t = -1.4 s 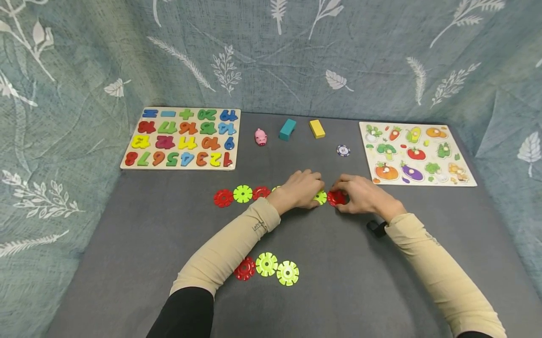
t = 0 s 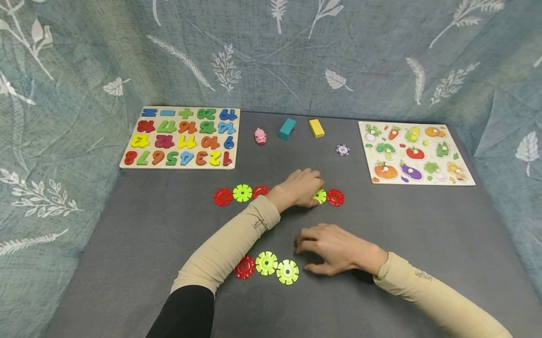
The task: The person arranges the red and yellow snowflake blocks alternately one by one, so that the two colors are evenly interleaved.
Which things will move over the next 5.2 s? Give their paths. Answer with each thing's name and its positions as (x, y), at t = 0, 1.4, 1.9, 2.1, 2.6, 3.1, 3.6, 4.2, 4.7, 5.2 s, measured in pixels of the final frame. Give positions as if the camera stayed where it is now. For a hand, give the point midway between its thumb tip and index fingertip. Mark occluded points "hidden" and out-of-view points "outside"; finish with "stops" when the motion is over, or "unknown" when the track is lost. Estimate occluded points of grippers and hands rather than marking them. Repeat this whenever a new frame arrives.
yellow-green snowflake block: (287, 272) (297, 277) (322, 258) (337, 243) (358, 210) (354, 198) stops
left hand: (308, 196) (324, 197) stops
right hand: (290, 257) (285, 276) (307, 257) (321, 243) (342, 210) (338, 199) (338, 199) (329, 220) (292, 258) (241, 273)

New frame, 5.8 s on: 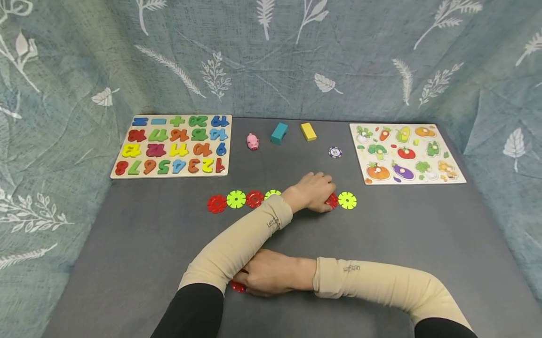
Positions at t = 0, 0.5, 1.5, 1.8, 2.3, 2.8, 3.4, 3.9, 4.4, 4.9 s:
red snowflake block: (239, 284) (248, 295) (300, 280) (317, 269) (357, 234) (371, 207) (366, 201) stops
left hand: (319, 199) (319, 199) (330, 198) (336, 200) stops
right hand: (233, 277) (242, 290) (288, 277) (306, 265) (342, 234) (355, 207) (351, 201) (351, 201) (351, 202) (330, 232)

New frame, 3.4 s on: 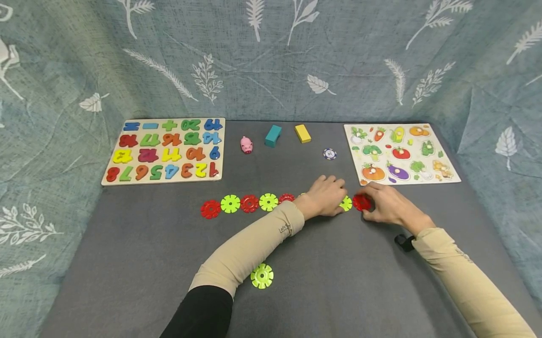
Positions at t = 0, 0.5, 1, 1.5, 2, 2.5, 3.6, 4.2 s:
yellow-green snowflake block: (262, 276) (262, 276) (262, 276) (262, 276) (262, 276) (266, 284) (332, 247) (382, 210)
right hand: (347, 202) (347, 203) (346, 203) (325, 234) (264, 277) (260, 280) (318, 246) (365, 210)

